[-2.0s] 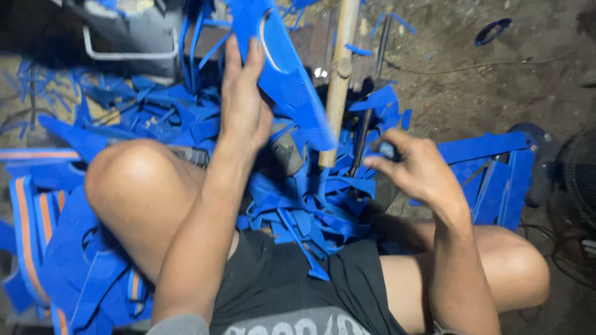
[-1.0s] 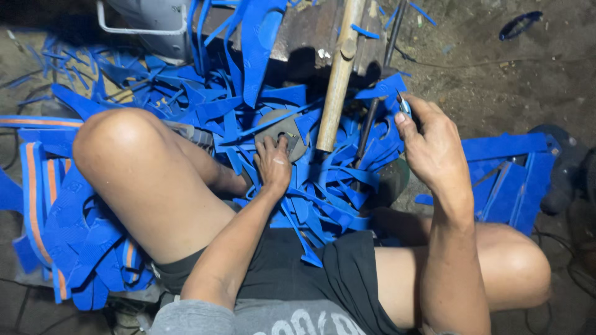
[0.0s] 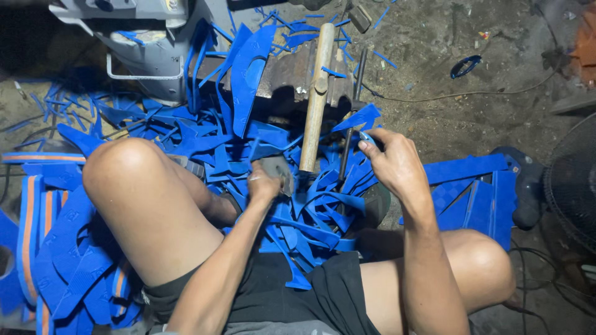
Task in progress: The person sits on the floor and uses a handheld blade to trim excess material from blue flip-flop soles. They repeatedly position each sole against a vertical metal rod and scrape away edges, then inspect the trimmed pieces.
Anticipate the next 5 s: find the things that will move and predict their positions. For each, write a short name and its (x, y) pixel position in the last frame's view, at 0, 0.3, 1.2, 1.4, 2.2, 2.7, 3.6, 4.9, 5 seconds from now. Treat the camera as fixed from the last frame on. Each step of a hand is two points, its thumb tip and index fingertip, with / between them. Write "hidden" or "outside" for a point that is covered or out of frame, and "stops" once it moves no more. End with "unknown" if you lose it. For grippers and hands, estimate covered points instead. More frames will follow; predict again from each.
small blue-handled knife: (367, 139) (374, 133) (332, 132) (331, 131) (369, 160) (349, 171) (323, 184) hidden hidden
round grey sharpening stone with center hole: (274, 173) (265, 159) (307, 96) (307, 97) (305, 98) (302, 104) stops
folded grey and yellow sandpaper strip: (284, 182) (269, 179) (320, 123) (320, 125) (320, 121) stops
left hand: (286, 172)/(258, 148) (257, 172)/(239, 138) (313, 129)/(269, 90) (314, 126)/(272, 90) (312, 126)/(266, 90) (310, 124)/(260, 89) (310, 125)/(266, 87) (311, 121)/(263, 87) (311, 121)/(261, 88)
right hand: (364, 144)/(368, 135) (365, 139)/(376, 119) (346, 153)/(327, 129) (346, 159)/(325, 131) (369, 165)/(365, 154) (322, 215)/(325, 212) (312, 182)/(322, 182) (321, 200)/(319, 190) (322, 208)/(317, 192)

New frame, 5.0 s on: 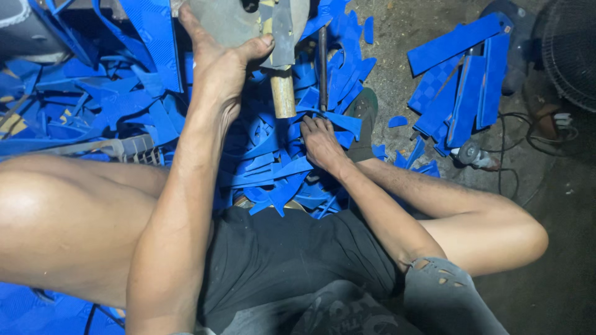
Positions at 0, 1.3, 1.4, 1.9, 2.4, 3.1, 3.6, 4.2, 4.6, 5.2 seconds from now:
small blue-handled knife: hidden hidden hidden (324, 129) (308, 76) (333, 25) (334, 3) outside (333, 75) outside
round grey sharpening stone with center hole: (250, 12) (252, 13) (253, 11) (261, 7) (269, 17) (267, 18) (275, 22) (284, 25) (272, 38) (265, 22)
folded grey and yellow sandpaper strip: (278, 33) (281, 35) (281, 33) (287, 42) (290, 55) (297, 63) (237, 43) hidden hidden hidden
left hand: (272, 40)/outside (274, 43)/outside (274, 43)/outside (280, 56)/(192, 1) (284, 64)/(198, 0) (268, 69)/(254, 28) (222, 51)/(216, 21) (255, 20)/(244, 13) (263, 85)/(257, 60) outside
right hand: (308, 141)/(299, 124) (299, 130)/(303, 124) (301, 136)/(303, 127) (327, 139)/(322, 123) (332, 109)/(305, 72) (309, 38)/(325, 13) (320, 10)/(316, 1) outside (330, 76)/(334, 57) (307, 16)/outside

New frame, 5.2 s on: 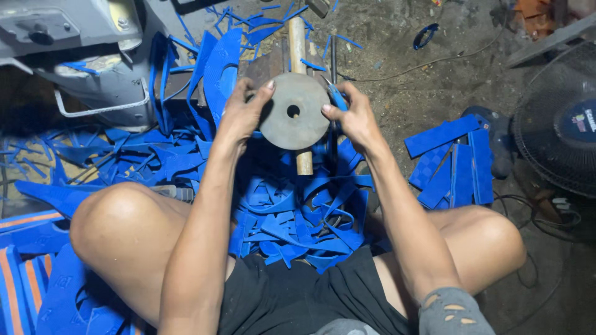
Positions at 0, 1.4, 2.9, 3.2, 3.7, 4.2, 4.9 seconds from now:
small blue-handled knife: (337, 97) (354, 165) (316, 172) (317, 170) (318, 167) (323, 159) (323, 161)
round grey sharpening stone with center hole: (293, 112) (289, 130) stops
left hand: (276, 74)/(259, 74) (282, 148)/(277, 139) (282, 144)/(271, 133) stops
right hand: (323, 109)/(329, 94) (351, 173)/(347, 157) (335, 177)/(317, 159) (338, 181)/(320, 161) (334, 179)/(320, 160) stops

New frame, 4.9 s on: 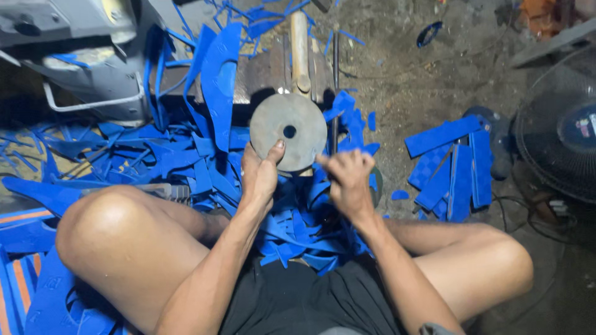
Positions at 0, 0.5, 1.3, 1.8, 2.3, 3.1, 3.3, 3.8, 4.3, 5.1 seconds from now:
small blue-handled knife: (322, 161) (316, 167) (318, 169) (314, 170) (320, 169) (322, 161) (324, 150) (328, 157) (342, 166) (329, 158)
right hand: (333, 178)/(316, 161) (333, 181)/(317, 161) (334, 179)/(319, 163) (334, 182)/(317, 162) (332, 177)/(319, 161) (332, 178)/(320, 161) (336, 176)/(322, 158) (334, 178)/(321, 161) (350, 154)/(347, 146) (324, 165)/(326, 164)

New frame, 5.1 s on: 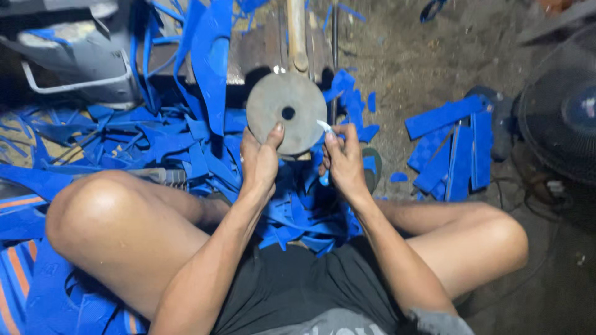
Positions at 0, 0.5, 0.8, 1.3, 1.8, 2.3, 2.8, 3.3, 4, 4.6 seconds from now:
blue foam sole piece with orange stripe: (211, 58) (211, 58) (211, 58) (211, 58) (211, 58) (211, 58) (211, 58) (211, 58) (271, 87) (306, 138)
small blue-handled knife: (328, 140) (319, 136) (322, 135) (333, 133) (365, 143) (381, 119) (386, 112) (388, 113) (372, 118) (361, 119)
round grey sharpening stone with center hole: (288, 114) (280, 112) (283, 112) (287, 112) (288, 128) (275, 189) (267, 177) (258, 172) stops
left hand: (281, 128)/(269, 114) (273, 127)/(264, 112) (275, 127)/(264, 113) (279, 125)/(268, 114) (277, 141)/(269, 125) (270, 193)/(258, 182) (261, 170)/(253, 165) (260, 121)/(252, 116) (257, 79)/(256, 75) (292, 126)/(303, 132)
right hand: (323, 147)/(325, 147) (314, 143)/(315, 139) (316, 145)/(317, 143) (335, 138)/(334, 128) (359, 144)/(360, 132) (372, 124)/(375, 110) (381, 119)/(381, 109) (384, 116)/(383, 110) (356, 120)/(362, 111) (354, 118)/(359, 115)

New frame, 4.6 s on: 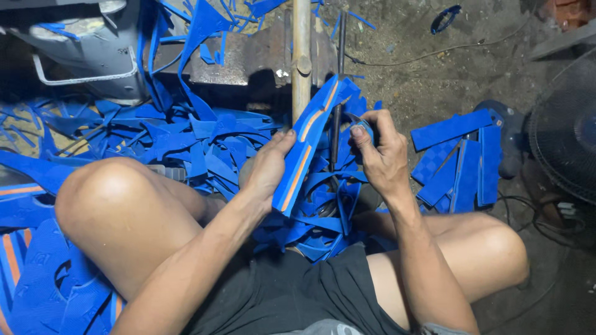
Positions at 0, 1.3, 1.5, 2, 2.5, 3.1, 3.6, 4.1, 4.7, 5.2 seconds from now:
blue foam sole piece with orange stripe: (306, 144) (307, 151) (307, 151) (306, 151) (308, 150) (319, 144) (332, 147) (337, 152) (315, 134) (295, 149)
small blue-handled knife: (361, 128) (334, 119) (333, 119) (330, 125) (326, 163) (333, 183) (353, 198) (356, 205) (345, 151) (340, 140)
left hand: (292, 132)/(303, 137) (290, 139)/(303, 147) (290, 139)/(303, 146) (289, 138)/(302, 147) (287, 137)/(301, 140) (294, 135)/(308, 129) (303, 141)/(314, 132) (309, 146)/(320, 137) (301, 124)/(297, 112) (279, 113)/(286, 111)
right hand: (354, 127)/(360, 124) (332, 120)/(333, 117) (331, 119)/(332, 118) (327, 120)/(325, 123) (318, 131)/(308, 132) (321, 151)/(315, 161) (325, 167)/(329, 180) (331, 178)/(332, 193) (330, 151)/(331, 144) (332, 147)/(332, 131)

